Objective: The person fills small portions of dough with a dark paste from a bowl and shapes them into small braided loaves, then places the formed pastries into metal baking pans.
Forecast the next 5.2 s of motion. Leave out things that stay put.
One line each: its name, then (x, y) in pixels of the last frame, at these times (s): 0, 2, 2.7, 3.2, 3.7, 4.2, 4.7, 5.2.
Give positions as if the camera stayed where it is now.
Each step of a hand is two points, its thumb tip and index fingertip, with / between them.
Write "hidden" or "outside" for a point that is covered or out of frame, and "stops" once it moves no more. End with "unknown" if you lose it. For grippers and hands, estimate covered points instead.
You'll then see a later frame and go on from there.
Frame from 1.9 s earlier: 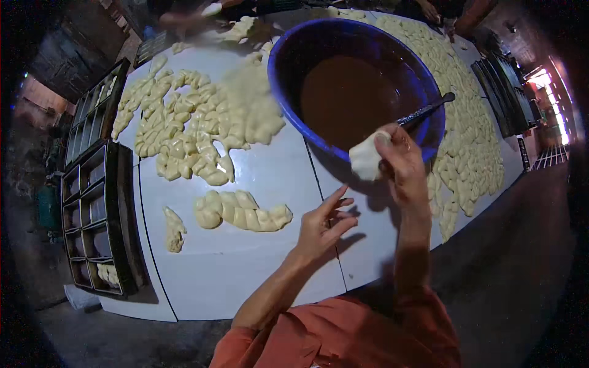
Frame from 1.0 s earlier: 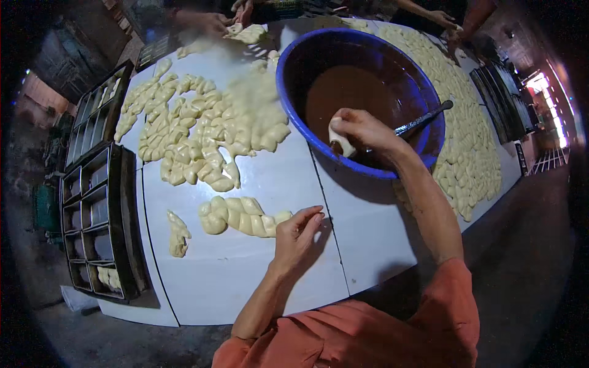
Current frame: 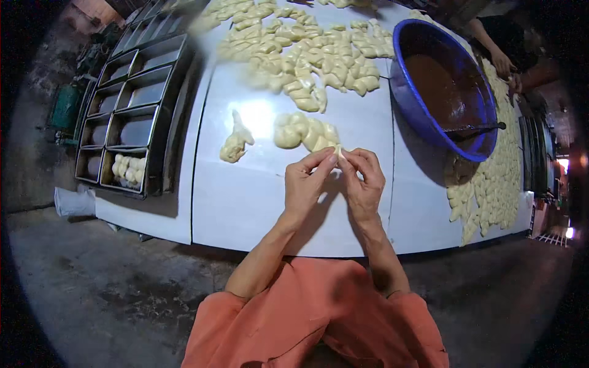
small filled dough piece: (338, 155) (316, 193) (312, 195) stops
small filled dough piece: hidden (358, 164) (407, 182) (394, 174) (419, 156) (414, 117) (436, 121) (353, 141)
left hand: (332, 156)/(333, 148) (312, 185)/(309, 166) (356, 167)/(357, 151) (386, 178)/(381, 155) (430, 179)/(413, 132) (381, 162)/(379, 151) (406, 145)/(407, 140) (340, 138)/(340, 132)
right hand: (335, 164)/(344, 150) (360, 163)/(364, 147) (405, 176)/(403, 168) (397, 172)/(400, 167) (445, 138)/(437, 137) (413, 112)/(415, 114) (442, 93)/(436, 98) (350, 157)/(359, 123)

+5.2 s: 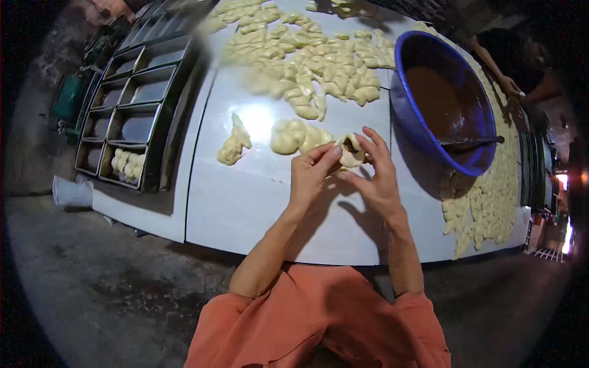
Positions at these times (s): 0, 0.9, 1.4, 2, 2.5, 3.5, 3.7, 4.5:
small filled dough piece: (350, 151) (317, 146) (318, 164) (312, 180) (327, 174) (304, 194) (307, 193) (278, 183)
left hand: (338, 147)/(339, 141) (316, 147)/(319, 138) (318, 165)/(321, 154) (307, 195)/(294, 167) (306, 185)/(295, 168) (309, 219)/(297, 169) (308, 211)/(305, 179) (327, 174)/(333, 157)
right hand: (346, 167)/(357, 134) (317, 165)/(317, 149) (320, 149)/(328, 150) (321, 178)/(320, 174) (336, 168)/(335, 167) (308, 192)/(310, 189) (314, 194)/(315, 185) (342, 175)/(348, 169)

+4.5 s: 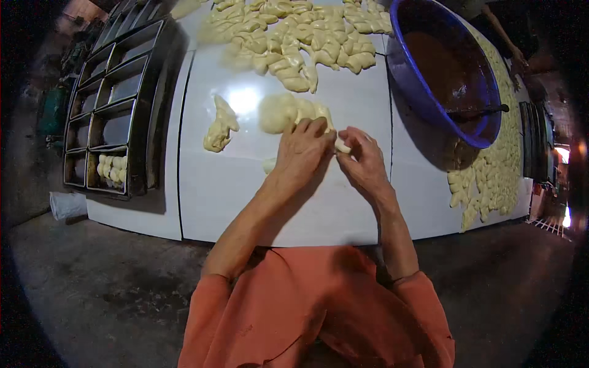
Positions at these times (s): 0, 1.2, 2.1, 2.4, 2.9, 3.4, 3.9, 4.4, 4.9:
small filled dough piece: (342, 145) (425, 167) (427, 101) (444, 98) (373, 136) (342, 158) (340, 149) (328, 167) (305, 171)
left hand: (326, 149)/(330, 131) (437, 186)/(423, 128) (389, 144)/(387, 135) (403, 131)/(402, 125) (362, 135)/(362, 127) (344, 133)/(346, 135) (336, 148)/(344, 139) (323, 165)/(327, 159) (296, 176)/(292, 157)
right hand: (342, 150)/(347, 142) (437, 160)/(433, 152) (420, 95)/(418, 97) (445, 72)/(438, 75) (370, 153)/(381, 122) (347, 149)/(341, 151) (341, 159)/(349, 145) (329, 165)/(334, 157) (308, 169)/(312, 160)

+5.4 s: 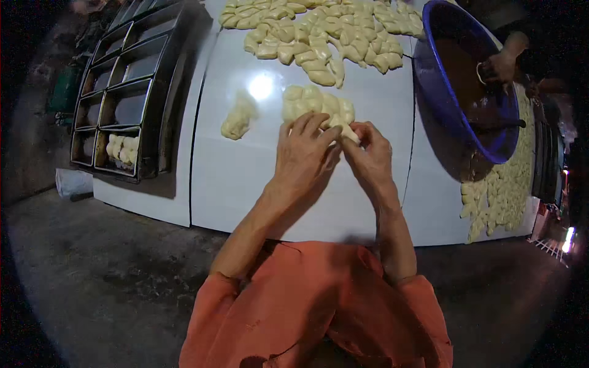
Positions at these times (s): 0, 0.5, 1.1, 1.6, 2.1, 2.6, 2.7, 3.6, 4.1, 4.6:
small filled dough piece: (350, 134) (419, 142) (401, 159) (428, 166) (446, 110) (446, 126) (435, 128) (363, 124) (342, 136) (318, 169)
left hand: (336, 148)/(338, 127) (358, 138)/(360, 113) (402, 160)/(393, 116) (437, 190)/(424, 128) (406, 152)/(402, 139) (429, 123)/(437, 130) (416, 121)/(423, 127) (367, 124)/(364, 113) (344, 133)/(347, 124) (304, 178)/(297, 136)
right hand: (347, 137)/(354, 133) (433, 149)/(423, 132) (400, 158)/(405, 144) (446, 155)/(447, 144) (444, 111)/(445, 110) (460, 107)/(454, 103) (448, 115)/(442, 109) (364, 137)/(365, 121) (347, 123)/(355, 122) (327, 157)/(326, 142)

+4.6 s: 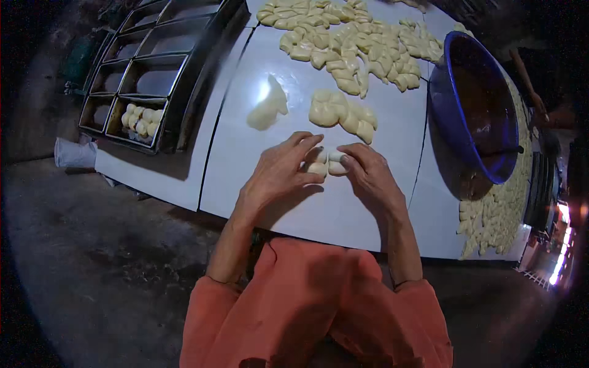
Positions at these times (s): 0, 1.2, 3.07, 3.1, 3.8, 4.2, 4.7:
small filled dough piece: (316, 170) (205, 119) (141, 83) stops
small filled dough piece: (317, 156) (210, 106) (144, 71) stops
small filled dough piece: (337, 156) (219, 99) (155, 69) stops
small filled dough piece: (338, 167) (225, 113) (152, 80) stops
small filled dough piece: hidden hidden (275, 94) (277, 98) (312, 100) (376, 124) (300, 134)
irregular pale dough lump: (267, 108) hidden (266, 103) (269, 106) (269, 120) (270, 114) (263, 112)
left hand: (324, 174)/(323, 134) (206, 127)/(206, 87) (276, 113)/(265, 85) (278, 113)/(268, 89) (268, 115)/(273, 102) (265, 112)/(268, 96) (288, 131)/(293, 125)
right hand: (347, 159)/(346, 145) (219, 119)/(221, 92) (292, 99)/(289, 88) (291, 102)/(291, 96) (315, 101)/(321, 96) (386, 126)/(385, 110) (297, 137)/(294, 125)

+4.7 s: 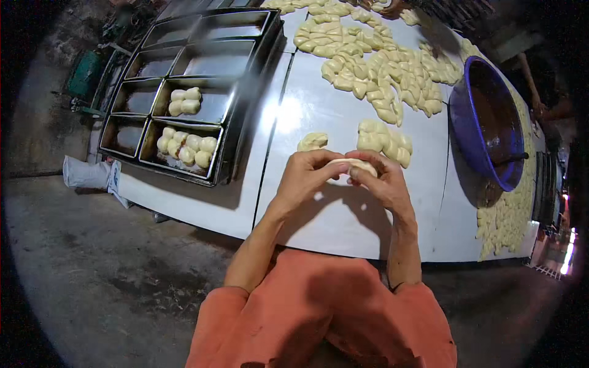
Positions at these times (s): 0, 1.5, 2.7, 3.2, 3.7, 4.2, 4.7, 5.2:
small filled dough piece: (354, 167) (331, 172) (367, 179) (419, 190) (470, 140) (490, 147) (401, 163) (356, 169)
left hand: (345, 165)/(346, 158) (330, 170)/(327, 164) (360, 180)/(357, 170) (435, 213)/(427, 156) (403, 173)/(402, 163) (417, 182)/(415, 175) (387, 154)/(388, 155) (358, 145)/(360, 145)
right hand: (354, 170)/(348, 157) (334, 171)/(333, 168) (372, 172)/(377, 166) (436, 185)/(434, 171) (472, 141)/(471, 139) (493, 137)/(488, 137) (404, 171)/(409, 152) (361, 165)/(358, 157)

